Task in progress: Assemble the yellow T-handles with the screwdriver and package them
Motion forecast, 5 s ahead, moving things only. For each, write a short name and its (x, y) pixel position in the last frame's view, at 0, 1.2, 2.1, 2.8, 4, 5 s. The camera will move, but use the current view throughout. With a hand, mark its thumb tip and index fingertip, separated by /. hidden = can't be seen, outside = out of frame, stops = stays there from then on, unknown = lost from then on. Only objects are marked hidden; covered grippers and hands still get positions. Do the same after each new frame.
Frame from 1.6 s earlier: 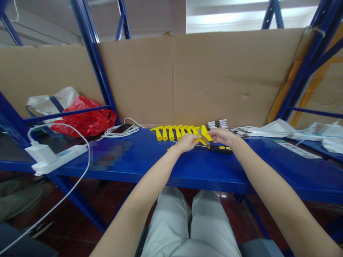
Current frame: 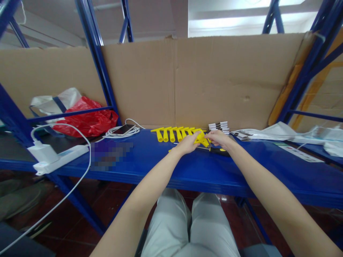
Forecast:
left hand: (198, 144)/(201, 132) (197, 142)/(203, 136) (199, 144)/(204, 140) (200, 147)/(204, 142) (201, 148)/(205, 144) (202, 148)/(207, 145)
right hand: (202, 137)/(208, 137) (200, 137)/(208, 138) (223, 137)/(220, 137) (226, 141)/(224, 142) (225, 146)/(225, 147) (205, 138)/(206, 140)

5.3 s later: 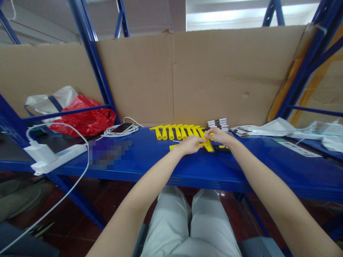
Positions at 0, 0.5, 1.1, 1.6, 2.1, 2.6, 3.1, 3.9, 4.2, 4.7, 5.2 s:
yellow T-handle scraper: (194, 144) (194, 144) (193, 143) (192, 140) (191, 140) (183, 133) (184, 139) (185, 139) (185, 139) (186, 140) (187, 141)
left hand: (202, 146)/(207, 142) (202, 145)/(208, 142) (200, 142)/(204, 139) (198, 140)/(200, 133) (195, 140)/(200, 130) (188, 127)/(190, 124) (191, 134)/(190, 131) (192, 135)/(191, 132) (192, 136)/(191, 133) (193, 137)/(192, 134) (196, 136)/(194, 135)
right hand: (205, 136)/(205, 138) (204, 135)/(205, 135) (206, 132)/(206, 129) (200, 138)/(205, 136) (198, 138)/(203, 136) (231, 136)/(229, 139) (229, 140)/(228, 140) (228, 139)/(227, 138) (230, 138)/(229, 136) (228, 137)/(226, 137) (200, 131)/(204, 133)

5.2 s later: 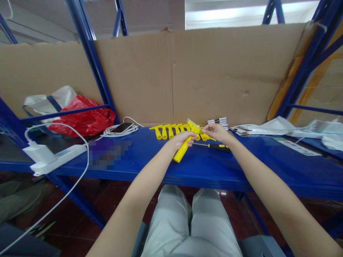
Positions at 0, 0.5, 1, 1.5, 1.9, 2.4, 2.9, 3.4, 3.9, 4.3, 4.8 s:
black and yellow screwdriver: (214, 146) (214, 146) (214, 146) (214, 146) (214, 146) (214, 146) (214, 146) (214, 146) (214, 146) (214, 146) (220, 125)
left hand: (195, 136)/(194, 134) (197, 136)/(195, 134) (198, 136)/(196, 135) (198, 136)/(196, 133) (198, 136)/(196, 133) (199, 135)/(195, 133) (197, 136)/(195, 133) (197, 136)/(194, 134) (192, 134)/(190, 133) (190, 134)/(188, 131) (188, 133)/(186, 131)
right hand: (200, 131)/(203, 132) (200, 131)/(203, 132) (199, 132)/(203, 132) (200, 131)/(204, 126) (200, 130)/(203, 125) (200, 131)/(203, 129) (199, 130)/(203, 129) (199, 131)/(203, 130) (212, 140)/(216, 139) (221, 152)/(225, 149) (222, 124)/(227, 124)

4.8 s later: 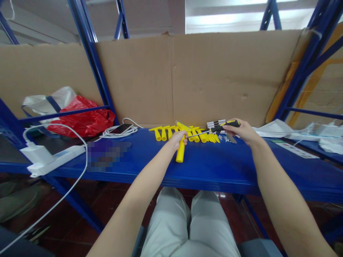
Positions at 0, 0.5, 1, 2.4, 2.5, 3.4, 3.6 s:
black and yellow screwdriver: (219, 128) (236, 122) (241, 120) stops
right hand: (221, 127)/(226, 126) (244, 112)/(248, 117) (254, 112)/(259, 115) stops

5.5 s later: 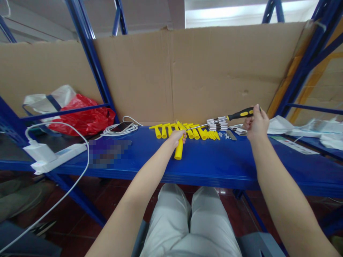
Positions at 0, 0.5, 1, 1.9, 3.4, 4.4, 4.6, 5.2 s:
right hand: (255, 104)/(251, 108) (257, 104)/(254, 114) (254, 110)/(257, 113) (254, 103)/(251, 112) stops

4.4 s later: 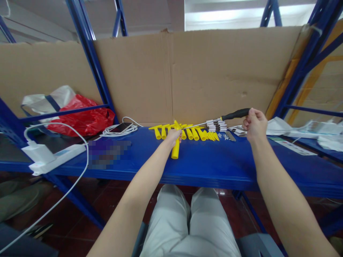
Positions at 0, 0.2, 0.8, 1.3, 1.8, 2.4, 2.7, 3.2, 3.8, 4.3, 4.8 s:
right hand: (247, 106)/(252, 112) (248, 106)/(252, 114) (249, 105)/(251, 113) (247, 106)/(250, 111) (248, 106)/(252, 112) (249, 106)/(251, 114) (251, 105)/(250, 114) (248, 105)/(245, 109) (246, 106)/(250, 116) (248, 105)/(243, 111) (246, 107)/(248, 115)

